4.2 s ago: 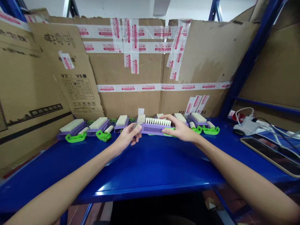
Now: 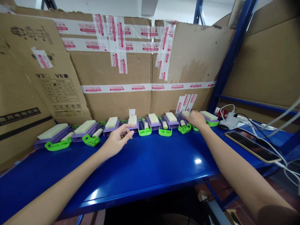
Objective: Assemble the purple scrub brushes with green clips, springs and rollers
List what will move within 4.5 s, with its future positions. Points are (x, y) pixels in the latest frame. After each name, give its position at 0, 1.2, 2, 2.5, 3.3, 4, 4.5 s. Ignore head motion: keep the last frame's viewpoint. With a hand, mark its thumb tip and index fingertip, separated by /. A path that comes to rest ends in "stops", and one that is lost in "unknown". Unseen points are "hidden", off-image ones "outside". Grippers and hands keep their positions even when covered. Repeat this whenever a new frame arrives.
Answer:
purple scrub brush body: (186, 116) (188, 116) (189, 116) (176, 105) (139, 148) stops
left hand: (134, 131)/(135, 128) (134, 132)/(135, 128) (134, 132)/(135, 128) (133, 131)/(134, 127) (140, 151)/(138, 137) (141, 153)/(140, 138) (140, 156)/(141, 138)
right hand: (185, 116)/(192, 114) (188, 114)/(195, 115) (186, 117)/(196, 114) (176, 109)/(181, 100) (146, 157)/(140, 140) (188, 113)/(189, 114) (198, 129)/(199, 127)

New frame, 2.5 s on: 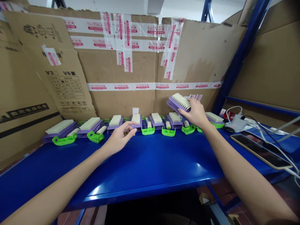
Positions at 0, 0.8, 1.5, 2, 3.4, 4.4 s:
purple scrub brush body: (181, 104) (143, 147) (144, 147) (144, 147) (141, 142) (141, 143)
green clip end cap: (200, 129) (200, 129) (200, 129) (204, 129) (175, 153) (175, 153)
left hand: (137, 129)/(138, 125) (143, 150)/(141, 135) (143, 151)/(143, 137) (143, 155)/(144, 136) (141, 150)/(143, 134) (142, 150)/(143, 134)
right hand: (180, 109)/(185, 100) (149, 156)/(143, 139) (192, 114)/(193, 115) (202, 131)/(203, 129) (193, 116)/(197, 112) (193, 115)/(197, 115)

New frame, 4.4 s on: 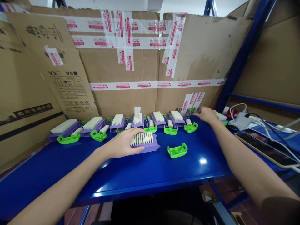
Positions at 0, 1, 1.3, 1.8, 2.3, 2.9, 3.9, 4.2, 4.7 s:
purple scrub brush body: (143, 142) (131, 141) stops
metal coil spring: hidden (157, 143) (161, 149) stops
white roller: (209, 123) (209, 123) (209, 123) (209, 123) (207, 123) (165, 119) (156, 131) (153, 133) (154, 138)
left hand: (145, 148)/(145, 133) (132, 147)/(133, 133) (133, 146)/(135, 133) (140, 142)/(138, 135) (140, 138)/(137, 135) (141, 137)/(138, 133) (141, 144)/(138, 132) stops
right hand: (195, 113)/(199, 113) (162, 146)/(161, 142) (165, 144)/(163, 142) unknown

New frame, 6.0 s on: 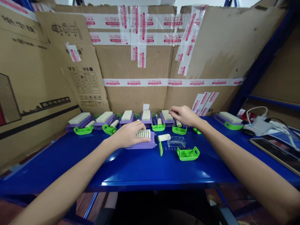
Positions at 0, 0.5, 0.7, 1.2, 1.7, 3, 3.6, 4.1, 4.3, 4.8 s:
purple scrub brush body: (142, 139) (141, 139) (141, 139) (141, 138) (140, 139) (140, 138) (139, 139) (140, 138) (140, 137) (142, 130)
left hand: (150, 140)/(144, 132) (149, 139)/(142, 130) (149, 146)/(147, 128) (148, 139)/(141, 132) (148, 136)/(141, 132) (148, 136)/(141, 131) (147, 132)/(140, 131) (149, 149)/(148, 130) (150, 146)/(147, 130) (150, 133)/(147, 119)
right hand: (171, 113)/(170, 115) (173, 117)/(173, 120) (172, 117)/(173, 121) (172, 117)/(173, 121) (171, 117)/(173, 122) (163, 129)/(163, 132) (161, 131)/(163, 134) stops

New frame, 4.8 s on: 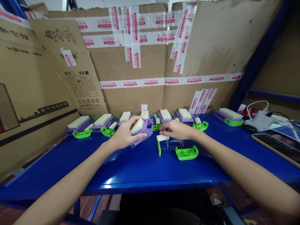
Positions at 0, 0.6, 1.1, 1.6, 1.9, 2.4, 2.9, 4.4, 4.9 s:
purple scrub brush body: (140, 131) (134, 126) (139, 127) (142, 130) (142, 127) (141, 126) (146, 122) (139, 121) (138, 120)
left hand: (147, 134)/(145, 119) (128, 109)/(143, 120) (134, 113)/(139, 120) (143, 120)/(143, 119) (142, 120)/(141, 117) (140, 117)/(138, 118) (140, 118)/(141, 116) (136, 114)/(138, 116) (134, 112)/(136, 115)
right hand: (161, 133)/(162, 136) (161, 135)/(161, 134) (159, 127)/(162, 133) (153, 136)/(157, 133) (152, 142)/(156, 134) (154, 131)/(152, 125) (160, 121)/(159, 123) (160, 133)/(163, 133) (179, 156)/(172, 151)

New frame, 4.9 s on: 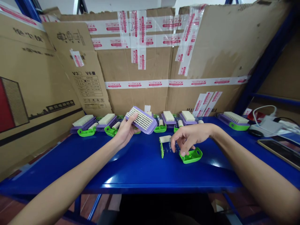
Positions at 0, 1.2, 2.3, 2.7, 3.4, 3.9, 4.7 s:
purple scrub brush body: (141, 120) (141, 120) (139, 119) (139, 119) (138, 117) stops
green clip end cap: (191, 156) (178, 130) (177, 115) (170, 117) (167, 121) (164, 124) (162, 124)
left hand: (138, 112)/(139, 115) (138, 113)/(139, 115) (137, 112)/(137, 114) (136, 112)/(136, 114) (135, 111)/(135, 112) stops
right hand: (182, 158)/(175, 153) (165, 122)/(169, 124) (165, 118)/(166, 115) (162, 118)/(164, 117) (162, 116)/(167, 120) (160, 126)/(161, 121) (160, 128)/(160, 123)

